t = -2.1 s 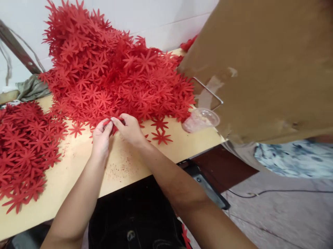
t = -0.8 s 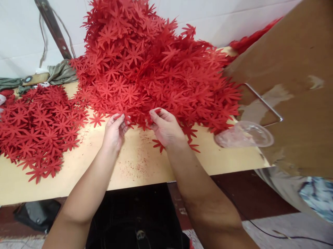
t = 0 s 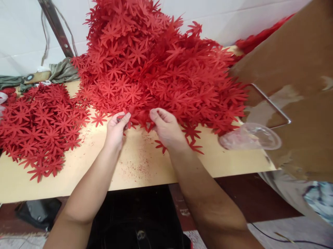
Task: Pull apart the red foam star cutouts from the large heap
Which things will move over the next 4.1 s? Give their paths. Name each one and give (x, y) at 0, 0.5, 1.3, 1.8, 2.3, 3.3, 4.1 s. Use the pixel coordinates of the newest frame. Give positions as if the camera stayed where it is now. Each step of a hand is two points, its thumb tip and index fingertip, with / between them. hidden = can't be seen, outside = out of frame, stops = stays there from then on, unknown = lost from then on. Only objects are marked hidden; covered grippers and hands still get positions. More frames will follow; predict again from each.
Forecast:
stack of red foam star cutouts: (132, 116) (131, 114) (142, 115) (138, 117) (135, 118) (134, 118) (131, 113)
left hand: (133, 113)/(127, 116) (135, 114)/(130, 112) (140, 113)/(134, 123) (135, 115)/(134, 110) (137, 114)/(134, 116) (138, 116)/(131, 122) (134, 116)/(127, 115)
right hand: (151, 109)/(152, 119) (158, 102)/(159, 99) (142, 110)/(143, 114) (144, 107)/(146, 119) (133, 114)/(142, 127) (132, 117)/(132, 120) (150, 101)/(152, 112)

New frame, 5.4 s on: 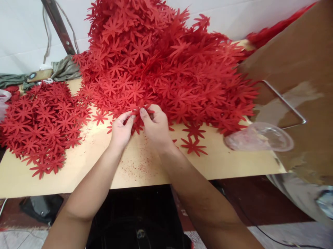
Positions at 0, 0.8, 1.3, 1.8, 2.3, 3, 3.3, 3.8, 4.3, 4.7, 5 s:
stack of red foam star cutouts: (138, 113) (139, 121) (138, 115) (136, 114) (134, 112) (140, 115) (140, 114) (139, 116) (141, 117) (143, 117) (144, 119)
left hand: (135, 115)/(136, 113) (140, 118)/(137, 121) (138, 111)/(133, 125) (134, 112)/(130, 114) (131, 108)/(131, 113) (137, 116)/(135, 117) (138, 115)/(134, 116) (139, 115)/(136, 114) (142, 113)/(132, 124) (142, 115)/(137, 119) (148, 118)/(136, 123)
right hand: (140, 106)/(142, 113) (158, 99)/(162, 93) (134, 116)/(138, 117) (155, 103)/(161, 102) (150, 104)/(156, 115) (139, 114)/(141, 113) (142, 112)/(143, 112) (159, 103)/(160, 121) (151, 110)/(152, 106) (150, 110)/(150, 111) (147, 113)/(146, 113)

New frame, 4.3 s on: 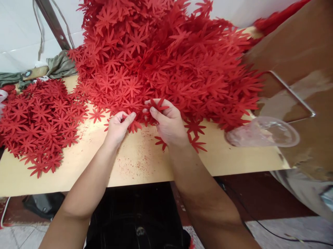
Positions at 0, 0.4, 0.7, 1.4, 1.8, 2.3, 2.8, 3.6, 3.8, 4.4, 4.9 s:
stack of red foam star cutouts: (137, 114) (139, 115) (140, 116) (139, 116) (126, 108) (137, 111) (135, 112) (136, 108) (136, 111) (122, 104) (137, 115)
left hand: (137, 111)/(128, 122) (138, 112)/(133, 116) (144, 115)/(132, 121) (139, 112)/(136, 120) (122, 105)/(120, 108) (133, 111)/(131, 107) (132, 109)/(130, 115) (133, 110)/(130, 117) (134, 110)/(130, 118) (120, 104)/(116, 113) (138, 116)/(135, 113)
right hand: (147, 107)/(148, 103) (145, 107)/(147, 108) (143, 110)/(142, 110) (132, 118)/(136, 114) (151, 108)/(151, 106) (147, 103)/(151, 112) (137, 114)/(137, 120) (149, 108)/(149, 100) (135, 118)/(136, 112) (154, 104)/(154, 104) (136, 115)/(136, 115)

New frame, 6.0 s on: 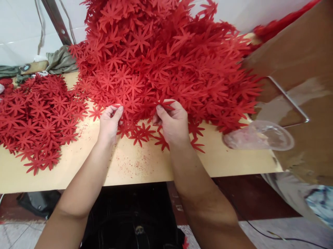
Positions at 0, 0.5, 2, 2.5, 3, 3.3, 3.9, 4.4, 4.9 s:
stack of red foam star cutouts: (127, 105) (133, 109) (128, 109) (135, 113) (147, 112) (136, 114) (142, 116) (134, 116) (137, 114)
left hand: (126, 106)/(120, 112) (135, 110)/(128, 117) (124, 110)/(121, 101) (137, 112)/(134, 114) (142, 117)/(144, 111) (133, 116)/(135, 106) (142, 116)/(137, 115) (135, 110)/(133, 116) (137, 117)/(134, 110)
right hand: (155, 104)/(158, 106) (154, 105)/(163, 119) (149, 110)/(156, 94) (132, 120)/(133, 112) (150, 108)/(146, 108) (169, 100)/(171, 100) (159, 103)/(161, 100) (133, 122)/(133, 115) (174, 101)/(177, 99)

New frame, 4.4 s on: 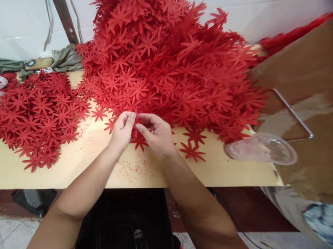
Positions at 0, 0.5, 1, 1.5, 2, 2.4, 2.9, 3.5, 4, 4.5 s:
red foam star cutout: hidden hidden hidden hidden hidden hidden hidden (85, 97) (64, 80) (167, 121)
left hand: (138, 113)/(136, 119) (139, 121)/(137, 113) (139, 118)/(136, 114) (141, 118)/(136, 118) (141, 115)/(136, 118) (116, 110)/(119, 104) (91, 102)/(86, 96) (76, 98)/(80, 92) (61, 88)/(62, 79) (156, 121)/(167, 118)
right hand: (135, 124)/(136, 118) (178, 107)/(181, 105) (177, 106)/(178, 108) (167, 110)/(172, 97) (161, 112)/(160, 115) (173, 111)/(178, 99) (163, 113)/(159, 111) (158, 114)/(156, 112) (155, 115)/(153, 113) (172, 107)/(153, 113)

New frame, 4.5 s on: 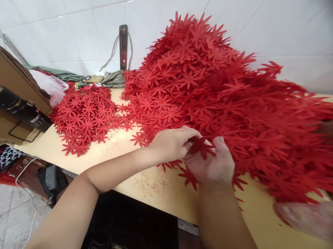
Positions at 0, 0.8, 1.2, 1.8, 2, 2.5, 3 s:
red foam star cutout: (202, 147) (196, 148) (190, 149) (183, 150) (180, 150) (178, 149) (174, 149)
left hand: (189, 144)/(202, 144) (141, 119)/(141, 117) (129, 121)/(124, 112) (110, 112)/(110, 99) (101, 113)/(104, 105) (122, 114)/(120, 107) (120, 112)/(119, 109)
right hand: (210, 133)/(188, 135) (214, 130)/(186, 147) unknown

